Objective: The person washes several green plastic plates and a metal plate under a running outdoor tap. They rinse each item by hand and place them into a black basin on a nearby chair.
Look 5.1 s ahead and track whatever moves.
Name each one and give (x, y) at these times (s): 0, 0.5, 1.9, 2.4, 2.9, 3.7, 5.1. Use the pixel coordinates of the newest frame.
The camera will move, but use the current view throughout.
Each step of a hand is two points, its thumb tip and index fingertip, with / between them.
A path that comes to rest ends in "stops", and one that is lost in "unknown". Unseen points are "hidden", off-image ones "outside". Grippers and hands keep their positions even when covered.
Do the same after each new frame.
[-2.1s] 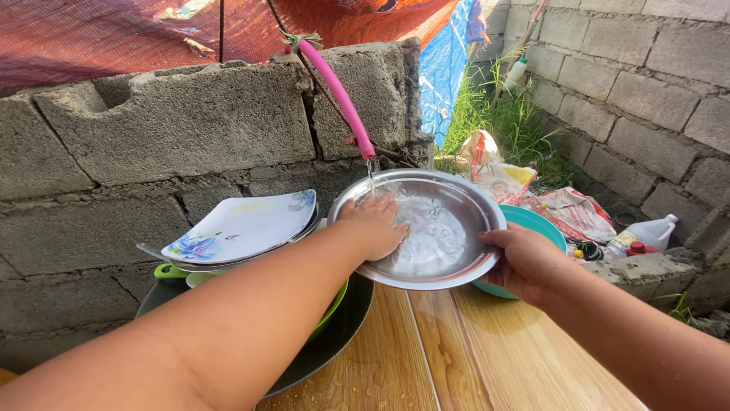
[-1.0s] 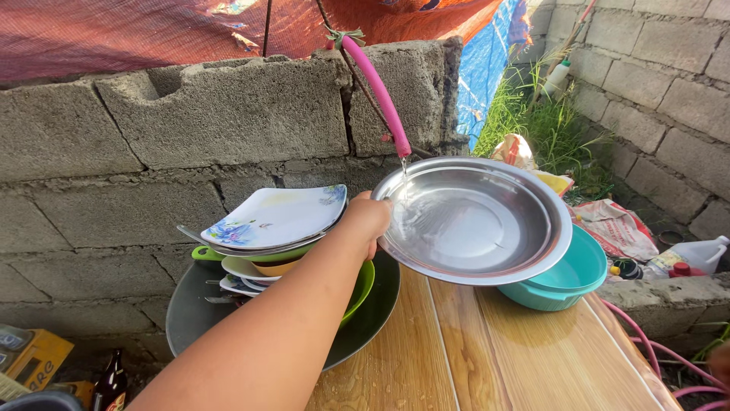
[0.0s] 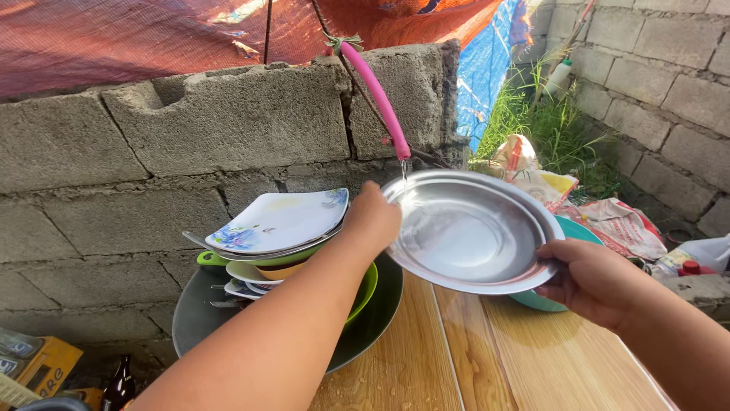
round stainless steel plate: (470, 232) (430, 243) (447, 251) (435, 250) (459, 248) (450, 246) (498, 215)
left hand: (401, 199)/(381, 185) (462, 232)/(442, 198) (439, 226)/(428, 190) (482, 230)/(459, 190) (432, 229)/(430, 194) (504, 252)/(496, 218) (425, 287)/(452, 239)
right hand: (545, 248)/(536, 254) (499, 254)/(490, 257) (517, 265)/(507, 269) (513, 265)/(504, 268) (535, 260)/(525, 264) (524, 266)/(513, 268) (538, 245)/(531, 233)

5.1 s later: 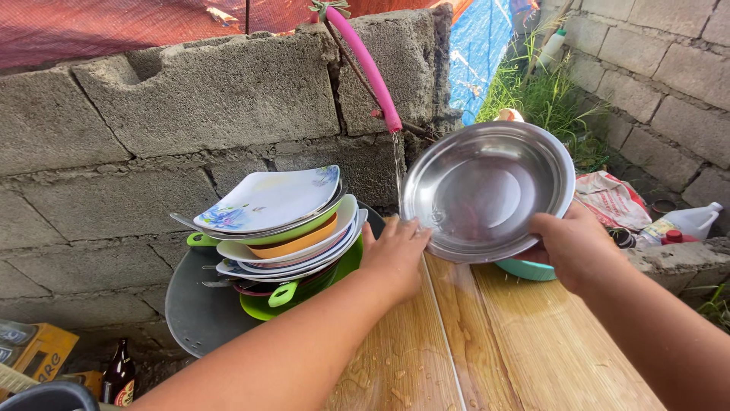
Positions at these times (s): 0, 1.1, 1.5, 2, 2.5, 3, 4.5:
round stainless steel plate: (487, 191) (475, 190) (465, 200) (446, 236) (434, 233) (462, 230) (439, 231)
left hand: (416, 265)/(442, 217) (402, 257)/(427, 216) (389, 243)/(403, 198) (423, 238)/(408, 203) (489, 238)/(477, 193) (472, 282)/(489, 258) (492, 247)/(480, 203)
right hand: (527, 219)/(520, 208) (512, 242)/(515, 224) (501, 252)/(502, 235) (500, 271)/(492, 268) (503, 261)/(491, 261) (526, 258)/(518, 257) (513, 255)/(502, 255)

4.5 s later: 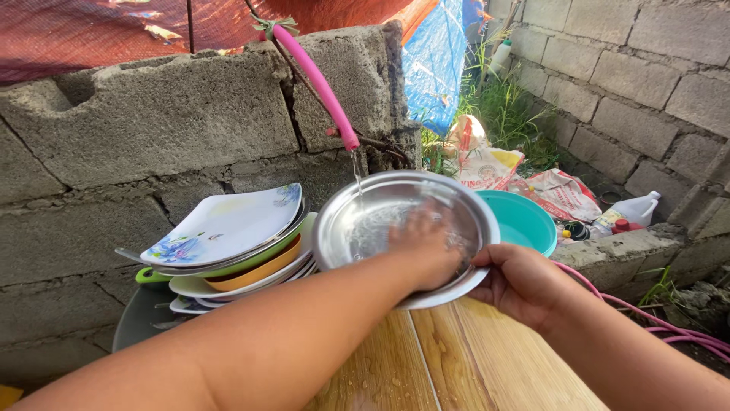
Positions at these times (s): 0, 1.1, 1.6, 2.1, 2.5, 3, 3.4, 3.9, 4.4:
round stainless steel plate: (406, 239) (446, 181) (423, 242) (410, 247) (398, 235) (395, 239) (370, 252) (366, 249) (341, 231)
left hand: (459, 252)/(444, 208) (424, 199)/(423, 209) (354, 194)/(362, 198) (334, 236)/(348, 237) (367, 225)/(333, 183) (372, 206)/(346, 167) (371, 198)/(359, 169) (336, 197)/(333, 179) (260, 188)/(274, 191)
right hand: (479, 258)/(469, 258) (475, 239)/(487, 202) (482, 294)/(475, 235) (484, 247)/(461, 244) (464, 234)/(429, 235) (465, 239)/(434, 241) (434, 231)/(407, 238) (434, 212)/(410, 222) (425, 219)/(404, 222)

